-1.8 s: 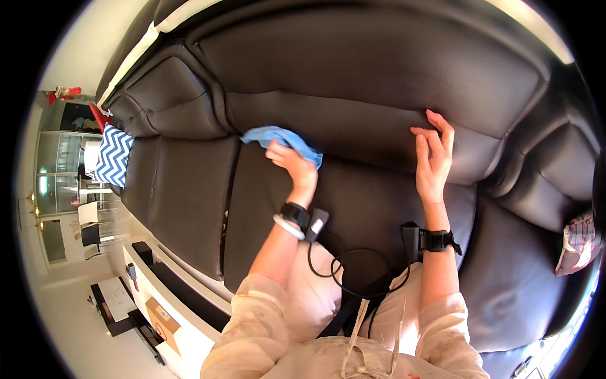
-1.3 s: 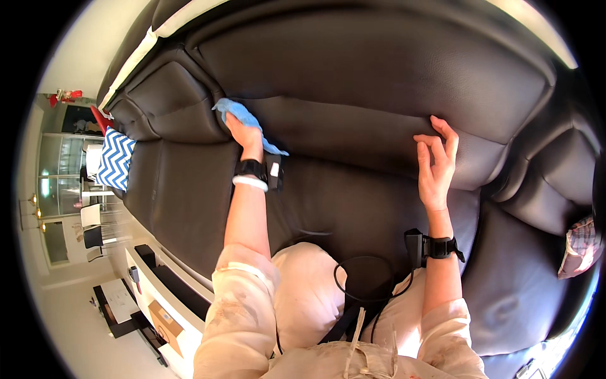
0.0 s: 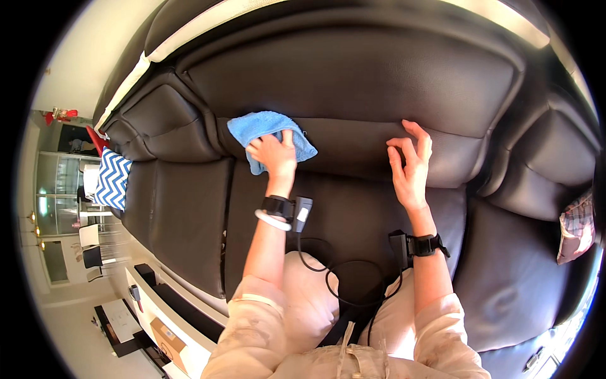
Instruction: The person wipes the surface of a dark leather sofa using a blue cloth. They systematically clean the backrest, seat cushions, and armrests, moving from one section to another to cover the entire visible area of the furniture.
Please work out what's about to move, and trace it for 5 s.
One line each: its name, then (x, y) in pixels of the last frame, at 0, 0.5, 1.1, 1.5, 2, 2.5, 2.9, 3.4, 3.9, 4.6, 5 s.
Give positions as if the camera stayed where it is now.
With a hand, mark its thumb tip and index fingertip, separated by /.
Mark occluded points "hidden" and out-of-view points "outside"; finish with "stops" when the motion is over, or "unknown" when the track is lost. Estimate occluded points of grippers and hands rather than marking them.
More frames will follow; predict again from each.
blue cloth: (269, 135) (264, 110) (279, 135) (343, 143) (367, 146) (401, 141) (444, 161) (375, 177) (379, 162) (441, 85) (391, 84)
left hand: (286, 126)/(265, 123) (284, 108)/(270, 100) (303, 128)/(280, 120) (386, 166)/(382, 147) (344, 152)/(346, 134) (342, 148)/(317, 124) (343, 148)/(320, 123) (316, 152)/(312, 130) (314, 153)/(314, 129) (357, 149)/(321, 122) unknown
right hand: (392, 148)/(392, 145) (396, 148)/(395, 145) (391, 149)/(393, 142) (399, 150)/(397, 139) (382, 157)/(371, 134) (388, 144)/(401, 131) (457, 150)/(461, 139) (346, 188)/(340, 176) (373, 175)/(367, 166) (454, 70)/(457, 50) (387, 91)/(362, 65)

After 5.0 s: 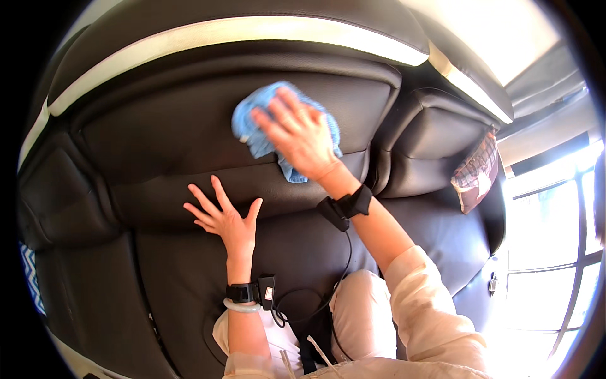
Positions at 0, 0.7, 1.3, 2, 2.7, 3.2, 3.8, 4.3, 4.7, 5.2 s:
blue cloth: (282, 126) (378, 115) (364, 135) (366, 260) (373, 250) (371, 246) (386, 239) (381, 234) (303, 226) (345, 213)
right hand: (278, 133)/(257, 112) (385, 103)/(389, 100) (377, 115)/(381, 110) (371, 258)/(367, 246) (369, 240)/(369, 229) (365, 230)/(366, 220) (386, 228)/(384, 218) (378, 224)/(375, 214) (270, 253)/(259, 238) (333, 229)/(326, 218)

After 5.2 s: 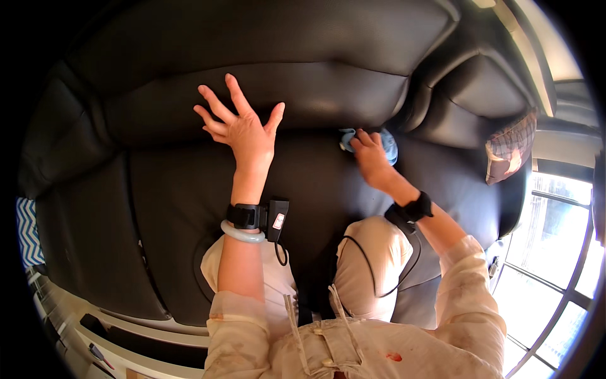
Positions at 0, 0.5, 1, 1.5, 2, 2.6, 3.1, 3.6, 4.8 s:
blue cloth: (372, 144) (308, 166) (314, 162) (196, 161) (219, 170) (192, 157) (176, 162) (245, 175) (271, 169)
left hand: (284, 104)/(232, 76) (267, 107)/(236, 81) (308, 158)/(287, 141) (204, 155)/(182, 141) (218, 171)/(204, 156) (189, 161)/(175, 153) (165, 171)/(155, 167) (244, 187)/(228, 165) (278, 175)/(260, 145)
right hand: (356, 159)/(350, 145) (305, 127)/(301, 117) (350, 111)/(339, 105) (325, 111)/(314, 107) (327, 117)/(316, 115) (305, 126)/(294, 124) (310, 131)/(300, 129) (304, 134)/(295, 132) (325, 150)/(318, 140)

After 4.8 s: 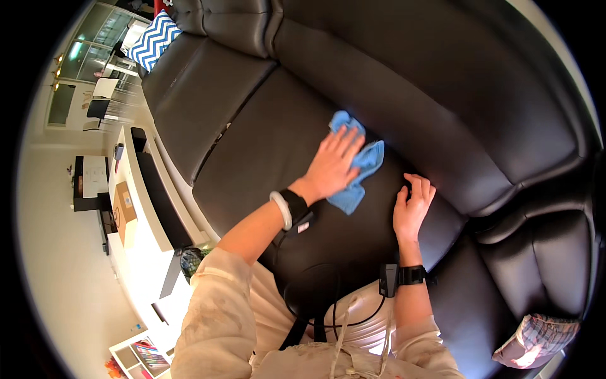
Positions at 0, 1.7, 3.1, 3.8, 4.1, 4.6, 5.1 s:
blue cloth: (354, 161) (393, 238) (326, 164) (304, 199) (306, 200) (310, 196) (277, 193)
left hand: (356, 173)/(363, 139) (393, 231)/(403, 218) (338, 179)/(344, 155) (314, 206)/(310, 179) (318, 204)/(312, 177) (318, 206)/(318, 175) (292, 201)/(266, 167)
right hand: (405, 188)/(406, 176) (402, 175)/(398, 166) (401, 165)/(400, 161) (376, 166)/(383, 158) (379, 164)/(387, 156) (380, 162)/(388, 155) (384, 165)/(389, 156)

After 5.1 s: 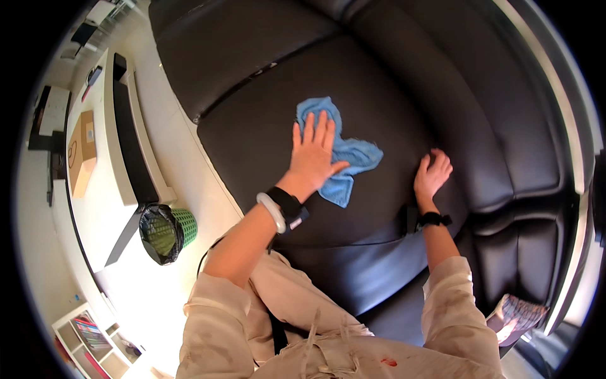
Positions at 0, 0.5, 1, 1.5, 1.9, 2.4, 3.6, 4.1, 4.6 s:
blue cloth: (336, 151) (336, 155) (332, 173) (324, 138) (250, 121) (282, 79) (334, 60) (230, 130) (234, 123)
left hand: (345, 163)/(330, 120) (349, 176)/(334, 137) (308, 201)/(300, 170) (283, 198)/(267, 168) (294, 168)/(265, 142) (297, 171)/(267, 139) (298, 169)/(264, 144) (303, 168)/(270, 144) (299, 166)/(270, 142)
right hand: (427, 156)/(433, 150) (427, 155)/(433, 150) (363, 81)/(363, 74) (313, 150)/(305, 125) (251, 132)/(240, 122) (272, 87)/(273, 80) (321, 60)/(324, 54) (243, 136)/(227, 135) (247, 128)/(227, 120)

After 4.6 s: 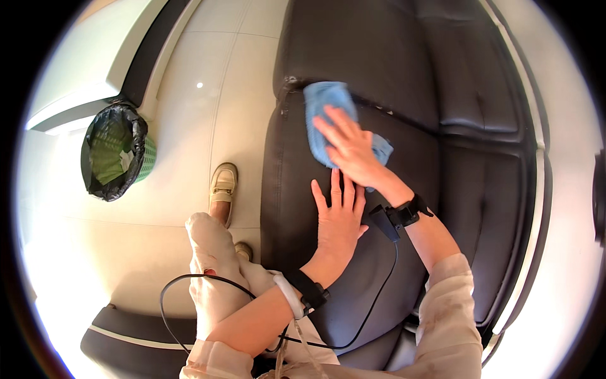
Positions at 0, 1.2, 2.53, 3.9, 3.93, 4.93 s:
blue cloth: (339, 128) (354, 120) (401, 202) (432, 171) (416, 159) (430, 173)
left hand: (365, 226)/(360, 185) (388, 206)/(386, 207) (359, 214)/(369, 189) (361, 224)/(375, 190) (357, 223)/(370, 188) (366, 230)/(374, 190)
right hand: (338, 142)/(331, 116) (339, 140)/(333, 113) (391, 219)/(400, 194) (420, 177)/(426, 162) (406, 173)/(412, 155) (412, 175)/(421, 157)

